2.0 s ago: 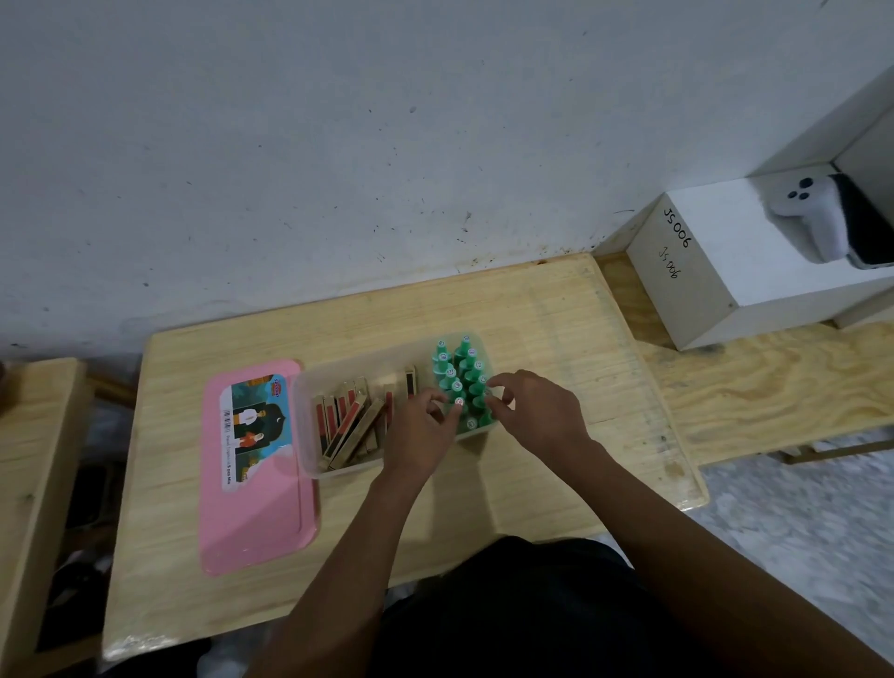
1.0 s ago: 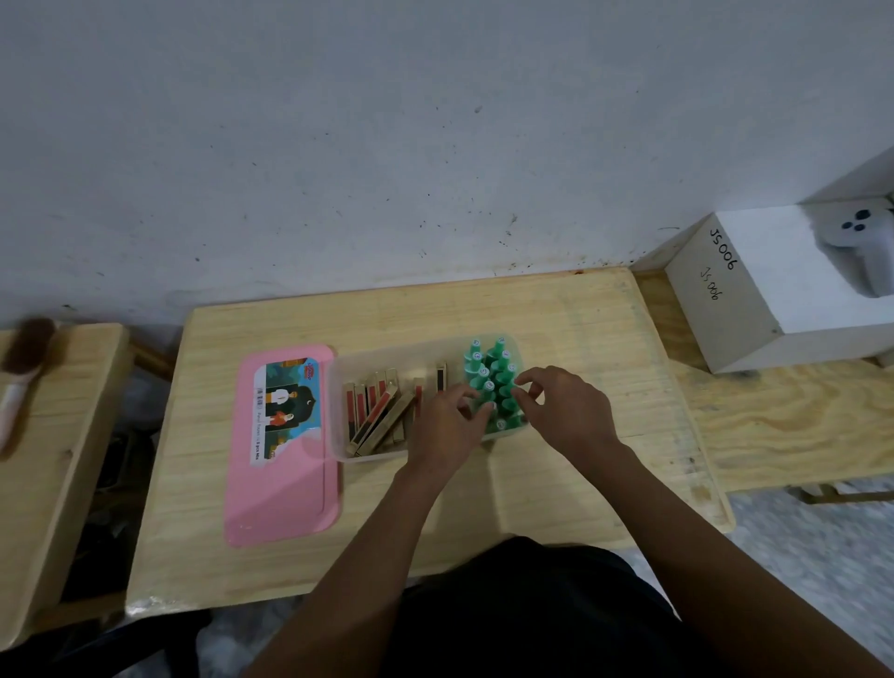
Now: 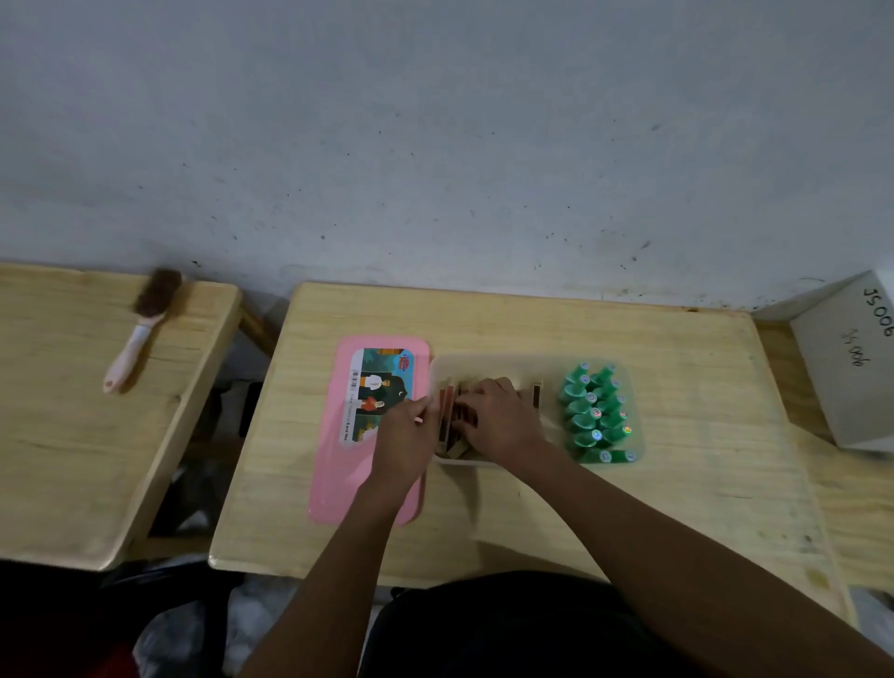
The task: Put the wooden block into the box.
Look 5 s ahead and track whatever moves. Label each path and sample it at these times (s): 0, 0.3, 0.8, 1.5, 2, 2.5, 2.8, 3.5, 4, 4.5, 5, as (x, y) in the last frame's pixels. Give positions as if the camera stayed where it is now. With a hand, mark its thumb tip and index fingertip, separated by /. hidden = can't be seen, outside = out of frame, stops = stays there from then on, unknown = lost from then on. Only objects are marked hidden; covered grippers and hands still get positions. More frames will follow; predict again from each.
wooden block with red and black stripe: (461, 445) (464, 439) (479, 432) (490, 419) (473, 425) (459, 426) (459, 428) (478, 422) stops
wooden block with red and black stripe: (536, 397) (536, 397) (536, 397) (536, 397) (536, 397) (536, 397) (536, 397) (536, 406) (515, 394) (484, 403) (487, 418)
right hand: (457, 419)/(457, 399) (470, 408)/(465, 388) (492, 429)/(489, 421) (501, 392)/(500, 405) (470, 392)/(474, 391) (456, 403)/(463, 396) (454, 396)/(460, 395) (539, 404)/(538, 402) (503, 404)/(521, 380) (472, 415)/(464, 406) (506, 421)/(523, 405)

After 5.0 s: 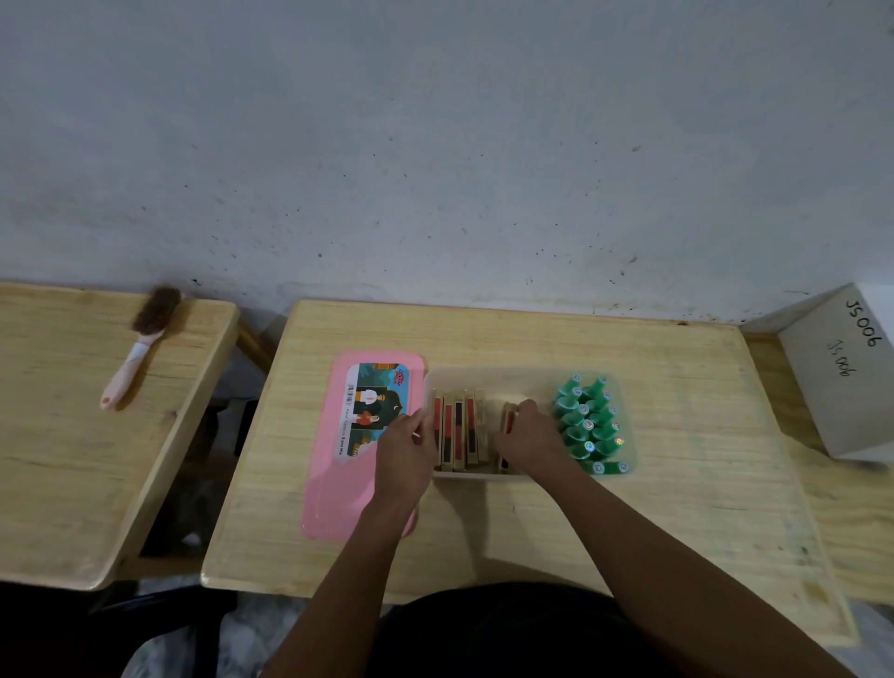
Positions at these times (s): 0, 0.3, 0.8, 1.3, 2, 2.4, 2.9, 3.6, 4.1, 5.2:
wooden block with red and black stripe: (483, 431) (483, 431) (483, 431) (475, 428) (465, 424) (460, 424) (486, 426) (463, 414) (457, 433) (457, 433)
wooden block with red and black stripe: (506, 435) (496, 423) (484, 428) (484, 432) (479, 445) (483, 446) (483, 446) (483, 446) (482, 425) (493, 425)
right hand: (500, 434)/(517, 418) (487, 416)/(500, 399) (481, 417)/(481, 404) (471, 420)/(475, 405) (462, 417)/(462, 392) (457, 414)/(468, 387) (479, 408)/(468, 409) (461, 425)/(454, 386) (481, 402)/(484, 383) (491, 417)/(495, 441)

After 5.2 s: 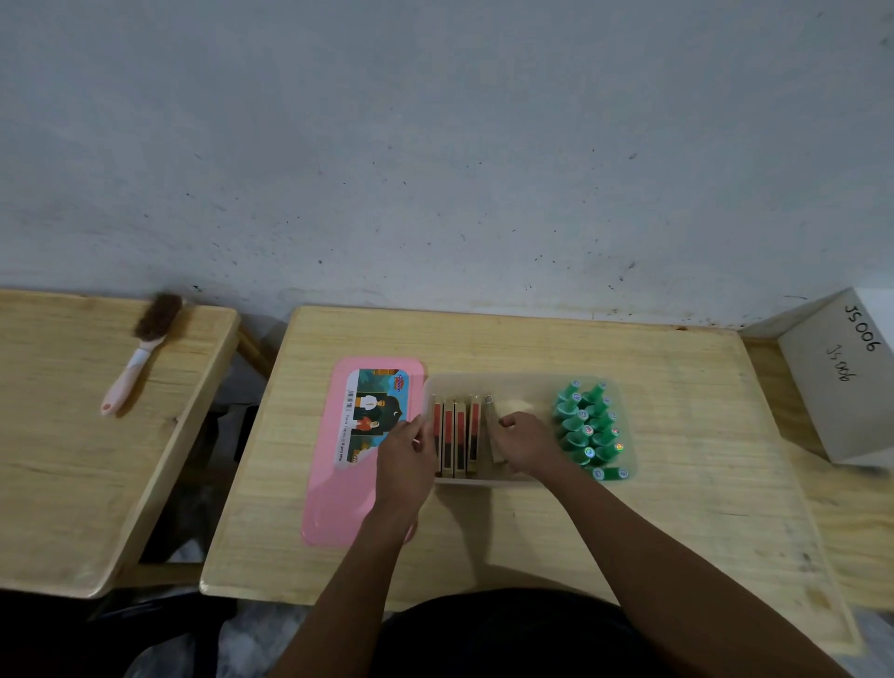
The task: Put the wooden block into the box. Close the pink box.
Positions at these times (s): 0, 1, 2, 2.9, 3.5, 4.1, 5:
wooden block with red and black stripe: (493, 431) (490, 432) (483, 444) (480, 461) (478, 459) (479, 442) (477, 440)
left hand: (427, 424)/(430, 420) (427, 423)/(428, 415) (427, 424)/(428, 414) (427, 422)/(432, 419) (428, 424)/(433, 418) (428, 423)/(435, 419) (349, 467)/(318, 468)
right hand: (490, 422)/(495, 447) (492, 434)/(493, 431) (469, 412)/(472, 391) (448, 408)/(440, 397) (471, 408)/(464, 384) (488, 419)/(480, 408) (469, 467)/(473, 481)

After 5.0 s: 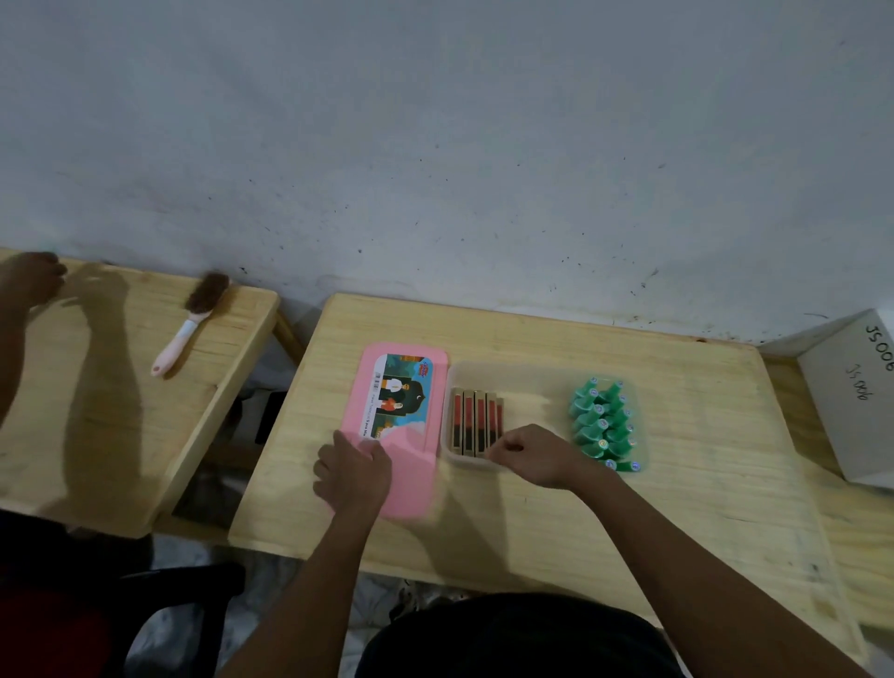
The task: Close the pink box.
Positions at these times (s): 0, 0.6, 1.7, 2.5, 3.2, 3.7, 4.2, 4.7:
pink lid with picture sticker: (394, 428) (382, 374) (561, 418) (546, 416) (538, 415) (538, 413) (546, 416) (554, 359)
clear plastic box: (542, 418) (542, 418) (542, 418) (542, 418) hidden hidden (544, 433) (552, 376)
left hand: (372, 442)/(343, 442) (350, 371)/(350, 386) (447, 382)/(449, 385) (462, 410)/(445, 413) (483, 389)/(457, 354) (492, 385)/(460, 353) (447, 388)/(451, 395) (463, 343)/(471, 361)
right hand: (486, 448)/(489, 462) (491, 410)/(486, 427) (655, 388)/(640, 383) (626, 385)/(628, 402) (598, 388)/(606, 366) (588, 391)/(607, 370) (631, 403)/(640, 389) (633, 362)/(626, 341)

